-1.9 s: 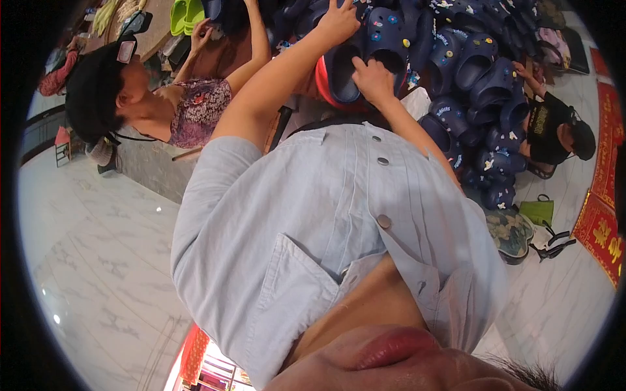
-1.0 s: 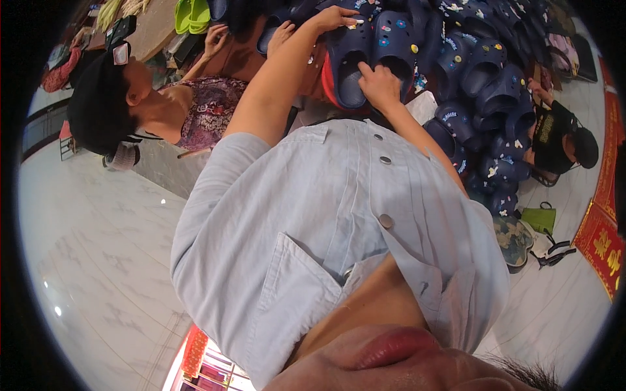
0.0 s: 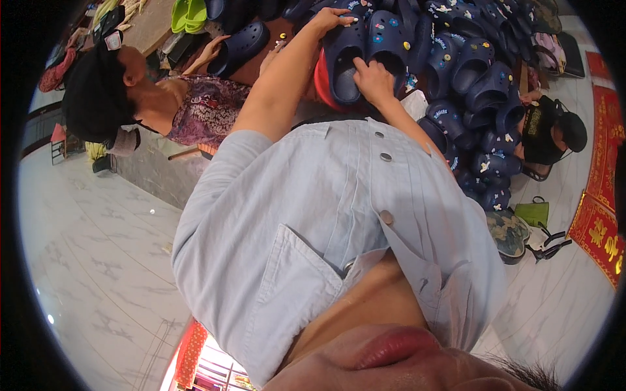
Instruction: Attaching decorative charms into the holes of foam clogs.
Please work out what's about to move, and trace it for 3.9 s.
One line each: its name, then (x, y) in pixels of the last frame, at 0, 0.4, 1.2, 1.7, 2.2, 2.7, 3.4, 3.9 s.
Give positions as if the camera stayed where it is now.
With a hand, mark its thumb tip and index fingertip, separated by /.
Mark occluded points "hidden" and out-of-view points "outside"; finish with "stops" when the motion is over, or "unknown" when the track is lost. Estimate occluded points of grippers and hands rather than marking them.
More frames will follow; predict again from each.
left hand: (355, 21)/(353, 13) (333, 13)/(331, 13) (350, 21)/(350, 14) (352, 21)/(349, 14) (346, 18)/(335, 10) (338, 51)/(339, 42) (326, 43)/(328, 40) (332, 36)/(329, 36)
right hand: (359, 73)/(358, 62) (370, 70)/(368, 57) (395, 88)/(394, 82) (387, 95)/(387, 88) (390, 98)/(392, 88) (390, 83)/(392, 81) (357, 71)/(356, 61) (359, 77)/(359, 66)

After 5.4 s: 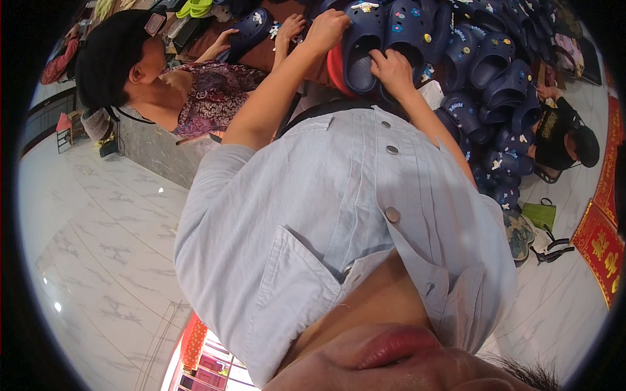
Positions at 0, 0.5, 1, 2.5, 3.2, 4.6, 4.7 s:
small blue charm: hidden hidden hidden (402, 70) (372, 62) (375, 19) (375, 18)
left hand: (347, 27)/(347, 25) (343, 31)/(349, 25) (323, 50)/(327, 42) (341, 61)/(350, 53) (372, 68)/(374, 58) (373, 21)/(377, 18) (371, 20)/(377, 17)
right hand: (374, 63)/(374, 55) (374, 63)/(374, 54) (422, 72)/(421, 61) (407, 77)/(409, 70) (378, 69)/(382, 66) (369, 70)/(369, 61) (370, 68)/(370, 59)

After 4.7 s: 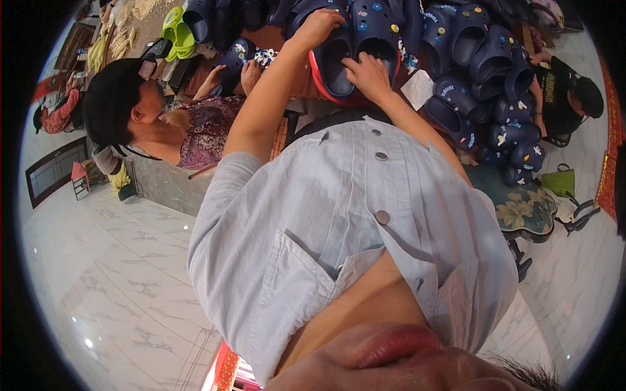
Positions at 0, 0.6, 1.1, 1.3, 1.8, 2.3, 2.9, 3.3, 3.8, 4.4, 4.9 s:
left hand: (339, 26)/(344, 22) (331, 29)/(343, 24) (336, 28)/(347, 23) (332, 26)/(345, 19) (343, 27)/(347, 24) (341, 34)/(340, 30) (330, 20)/(338, 14) (337, 55)/(319, 36) (327, 64)/(314, 39) stops
right hand: (349, 72)/(347, 63) (349, 71)/(347, 62) (352, 73)/(349, 61) (362, 75)/(357, 59) (367, 71)/(361, 58) (354, 70)/(351, 59) (365, 61)/(362, 47) (357, 31)/(349, 15) (356, 33)/(345, 20) (364, 27)/(352, 12) (350, 25)/(343, 12)

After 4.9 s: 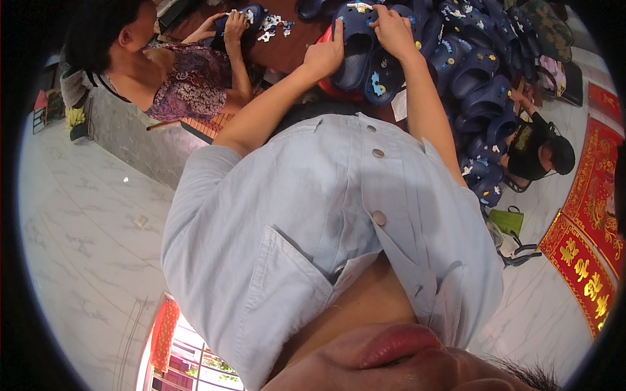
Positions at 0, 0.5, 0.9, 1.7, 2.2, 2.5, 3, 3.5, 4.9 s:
left hand: (337, 50)/(335, 22) (337, 51)/(336, 22) (338, 52)/(337, 23) (340, 54)/(337, 22) (338, 51)/(334, 22) (339, 53)/(335, 22) (343, 46)/(336, 24) (351, 43)/(359, 35) (359, 74)/(365, 65)
right hand: (376, 25)/(376, 10) (385, 19)/(382, 9) (376, 26)/(373, 19) (380, 20)/(381, 18) (377, 28)/(376, 25) (378, 27)/(376, 24) (406, 70)/(406, 67) (380, 97)/(381, 87) (386, 68)/(391, 64)

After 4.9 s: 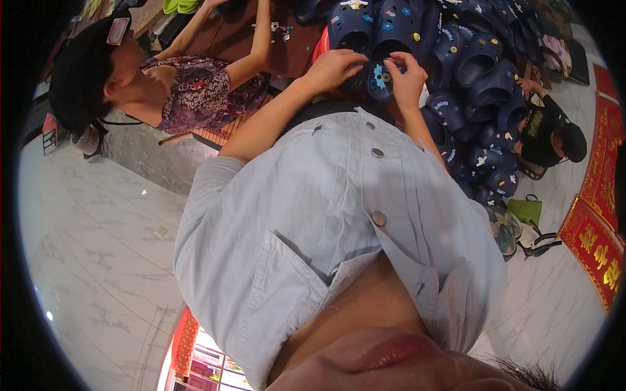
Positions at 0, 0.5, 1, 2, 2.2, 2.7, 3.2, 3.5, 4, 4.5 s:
small dark and white charm: (385, 61) (372, 54) (345, 36) (338, 24) (339, 25) (342, 27) (343, 27) hidden hidden hidden
left hand: (362, 70)/(367, 62) (366, 61)/(367, 51) (338, 42)/(337, 38) (333, 34)/(337, 26) (333, 34)/(338, 26) (336, 39)/(341, 30) (335, 42)/(342, 31) (342, 49)/(341, 42) (353, 54)/(347, 50) (349, 43)/(342, 37)
right hand: (388, 63)/(393, 58) (381, 57)/(384, 52) (359, 57)/(382, 49) (362, 51)/(380, 52) stops

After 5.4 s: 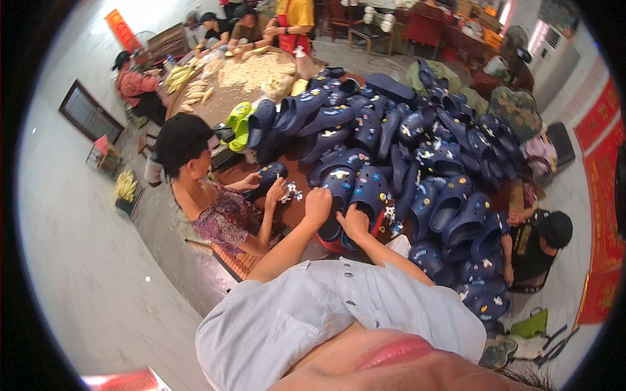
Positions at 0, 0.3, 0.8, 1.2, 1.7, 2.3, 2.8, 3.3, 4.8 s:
left hand: (327, 198)/(326, 198) (324, 197)/(323, 195) (320, 194)/(318, 192) (322, 197)/(321, 195) (328, 201)/(324, 194) (331, 205)/(331, 191) (358, 207)/(366, 194) (357, 204)/(370, 190) (361, 201)/(370, 190)
right hand: (338, 214)/(354, 208) (337, 215)/(352, 209) (351, 220)/(350, 211) (373, 202)/(373, 197) (373, 197)/(375, 191) (389, 197)/(390, 193) (393, 198)/(393, 201) (386, 189)/(394, 195) (392, 164)/(393, 176)

